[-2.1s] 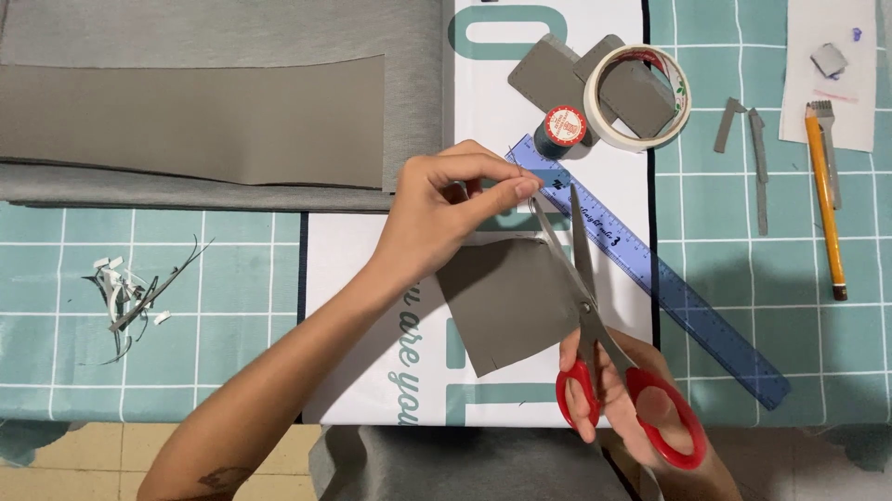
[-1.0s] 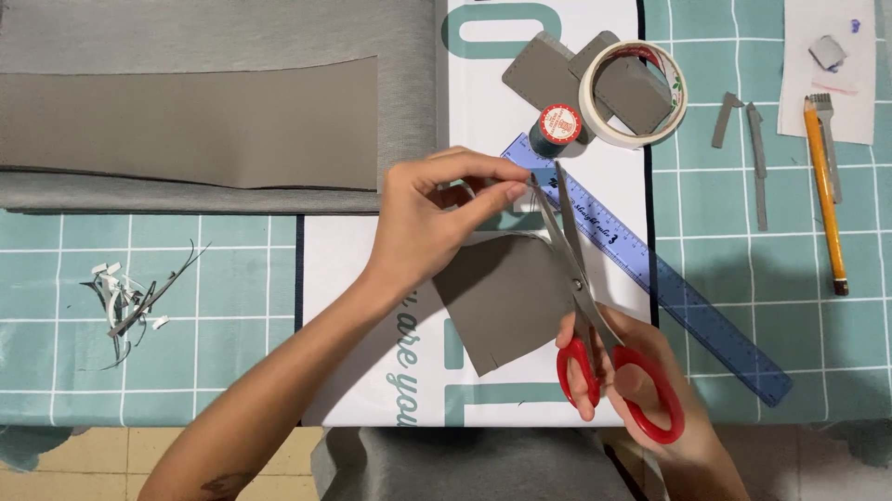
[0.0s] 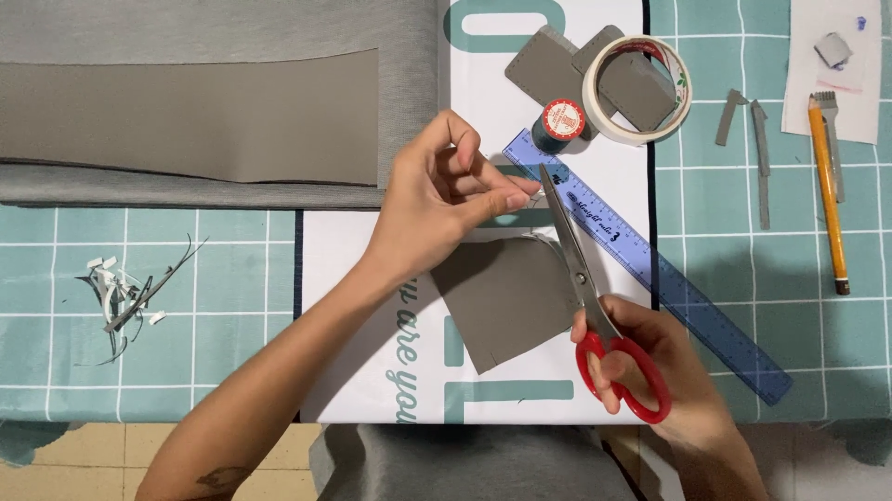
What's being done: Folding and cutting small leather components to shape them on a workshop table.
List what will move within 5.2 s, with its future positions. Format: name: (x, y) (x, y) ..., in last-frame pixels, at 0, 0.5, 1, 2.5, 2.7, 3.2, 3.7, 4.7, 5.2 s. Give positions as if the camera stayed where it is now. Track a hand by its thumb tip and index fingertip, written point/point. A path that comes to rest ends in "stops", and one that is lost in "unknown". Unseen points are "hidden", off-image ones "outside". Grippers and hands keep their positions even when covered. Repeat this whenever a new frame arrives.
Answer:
red-handled scissors: (584, 287) (582, 288) (593, 277) (603, 257) (632, 248) (598, 260) (671, 214) stops
stitched grey leather piece with rounded end: (503, 299) (502, 301) (505, 303) (507, 313) (512, 326) (532, 332) (532, 332) (541, 327) (526, 320)
sewing needle with short dark thread: hidden hidden (541, 211) (542, 225) (538, 225) (462, 118) (341, 102) (340, 123) (340, 123)
left hand: (522, 195)/(461, 176) (523, 197)/(470, 181) (533, 209)/(489, 181) (535, 217)/(481, 193) (531, 214)/(477, 192) (446, 111)/(416, 116) (351, 122)/(359, 121) (473, 244)/(479, 239) (507, 214)/(513, 205)
right hand: (592, 349)/(582, 352) (624, 360)/(565, 348) (609, 340)/(578, 338) (681, 330)/(571, 309) (680, 327)/(588, 306) (574, 316)/(557, 289) (679, 296)/(710, 247) (503, 245)/(509, 240) (520, 220)/(517, 212)

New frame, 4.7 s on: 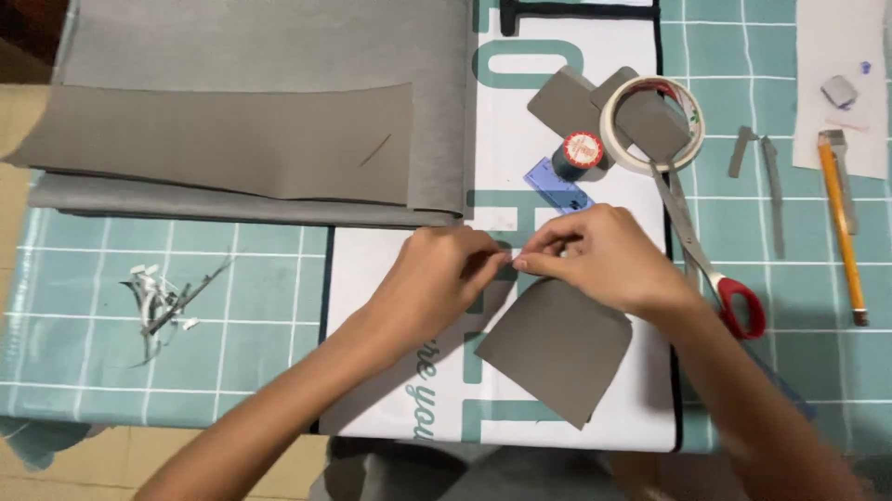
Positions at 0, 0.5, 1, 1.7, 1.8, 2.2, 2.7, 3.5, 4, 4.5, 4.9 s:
stitched grey leather piece with rounded end: (557, 348) (543, 340) (542, 324) (531, 329) (530, 329) (524, 320) (524, 320) (533, 318) (543, 300) (515, 318) (515, 317)
left hand: (492, 268)/(498, 263) (525, 240)/(531, 232) (524, 242)/(526, 233) (524, 247)/(504, 232) (524, 247)/(496, 231) (517, 242)/(486, 228) (524, 244)/(513, 237) (462, 269)/(451, 279) (493, 270)/(482, 296) (504, 258)/(497, 281) (518, 265)/(524, 264)
right hand: (521, 270)/(526, 266) (537, 246)/(534, 239) (542, 229)/(545, 214) (534, 248)/(528, 232) (534, 247)/(529, 235) (542, 248)/(536, 248) (546, 233)/(547, 242) (569, 241)/(579, 254) (605, 232)/(605, 242) (577, 260)/(575, 271) (561, 259)/(547, 251)

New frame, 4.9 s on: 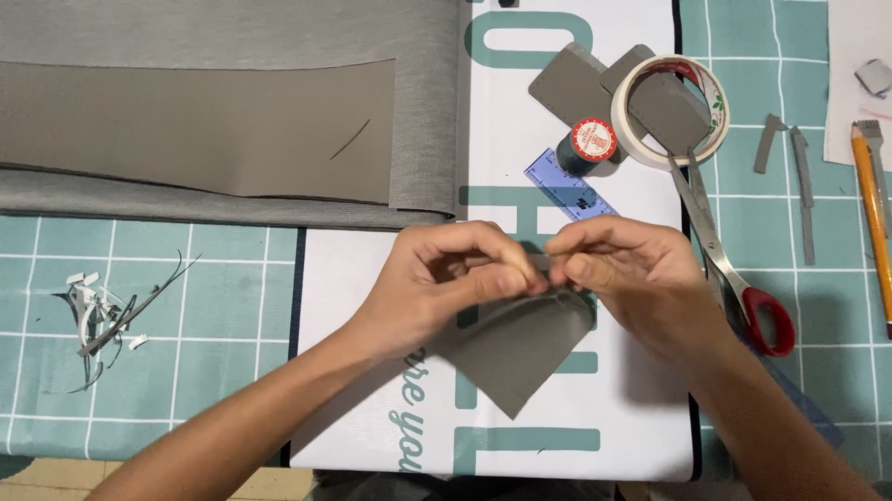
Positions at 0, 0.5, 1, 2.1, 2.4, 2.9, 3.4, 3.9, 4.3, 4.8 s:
red-handled scissors: (716, 253) (716, 253) (716, 253) (716, 253) (716, 253) (716, 253) (716, 253) (716, 253) (718, 283) (717, 291)
stitched grey leather piece with rounded end: (520, 344) (520, 337) (518, 347) (524, 358) (524, 355) (522, 301) (508, 313) (499, 304) (501, 301) (501, 321)
left hand: (524, 281)/(531, 279) (529, 269)/(524, 261) (537, 273)/(522, 272) (525, 259)/(547, 252) (498, 233)/(510, 239) (474, 243)/(484, 264) (498, 253)/(502, 281) (471, 226)/(485, 201) (464, 263)/(467, 212) (469, 257)/(481, 268)
right hand: (573, 268)/(555, 257) (555, 255)/(551, 247) (539, 270)/(533, 250) (554, 255)/(547, 274) (546, 261)/(544, 266) (621, 218)/(635, 235) (597, 241)/(610, 255) (669, 207)/(660, 170) (726, 326)/(774, 281) (738, 384)/(773, 311)

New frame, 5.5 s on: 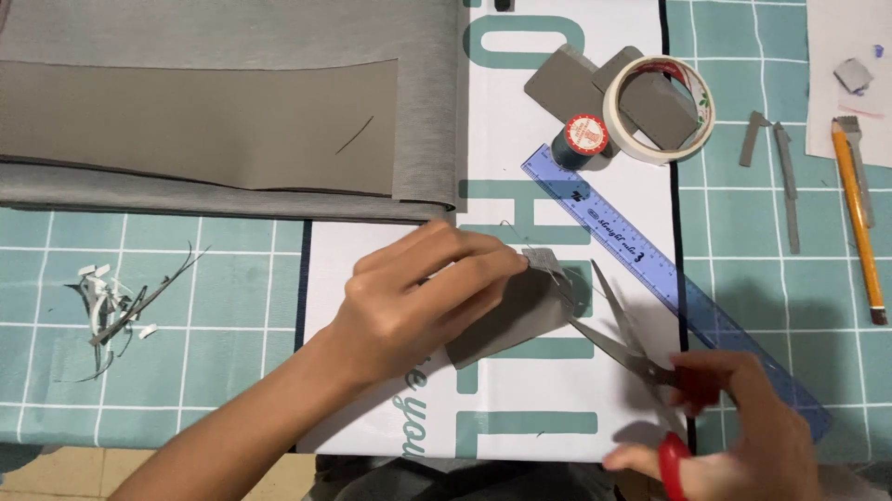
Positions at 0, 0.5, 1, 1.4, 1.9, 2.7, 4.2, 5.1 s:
red-handled scissors: (652, 374) (608, 338) (604, 341) (603, 338) (602, 339) (600, 342) (596, 351) (655, 400)
stitched grey leather piece with rounded end: (516, 309) (542, 313) (539, 312) (543, 311) (540, 313) (540, 315) (517, 304) (532, 330)
left hand: (503, 264)/(515, 266) (479, 324)/(453, 366) (479, 325)/(441, 372) (474, 340)/(442, 381) (469, 332)/(438, 376) (479, 334)/(445, 375) (475, 325)/(438, 371) (492, 306)/(476, 329)
right hand: (613, 460)/(679, 362) (575, 436)/(654, 334) (570, 430)/(645, 341) (568, 426)/(654, 335) (566, 424)/(647, 344) (564, 435)/(644, 330) (566, 437)/(635, 355) (676, 480)/(674, 431)

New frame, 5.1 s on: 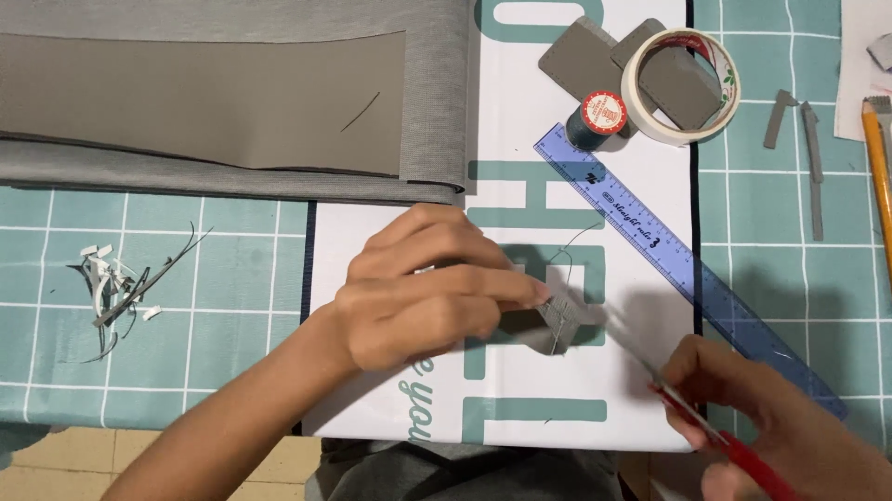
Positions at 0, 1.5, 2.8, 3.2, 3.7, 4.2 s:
red-handled scissors: (662, 388) (633, 397) (595, 413) (736, 262) (667, 258) (643, 262)
stitched grey leather piece with rounded end: (542, 317) (504, 385) (480, 419) (511, 353) (523, 349) (504, 366)
left hand: (500, 292)/(482, 316) (537, 324)/(580, 310) (543, 387)/(545, 377) (552, 316)/(582, 277) (558, 311)/(585, 254) (550, 295)/(554, 286)
right hand: (682, 469)/(681, 420) (658, 477)/(665, 435) (591, 484)/(569, 478) (721, 345)/(627, 301) (586, 345)/(598, 299) (578, 378)/(603, 294)

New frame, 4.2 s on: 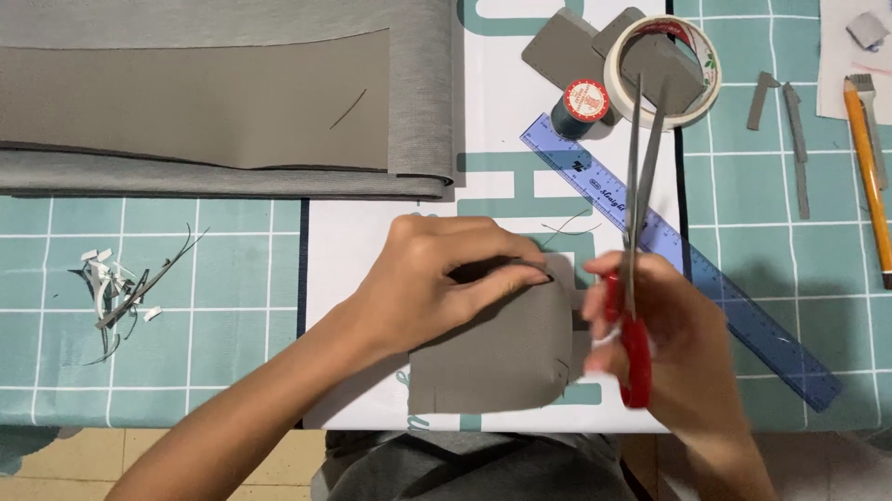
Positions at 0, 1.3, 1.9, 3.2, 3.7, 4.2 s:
red-handled scissors: (631, 242) (601, 334) (594, 333) (603, 336) stops
left hand: (540, 275)/(544, 266) (521, 273)/(520, 272) (526, 282)/(522, 284) (527, 283)/(520, 278) (526, 292)/(520, 275) (528, 288)/(523, 269)
right hand: (573, 358)/(595, 275) (581, 414)/(624, 332) (565, 407)/(618, 335) (577, 402)/(623, 339) (580, 409)/(623, 339) (579, 391)/(624, 342)

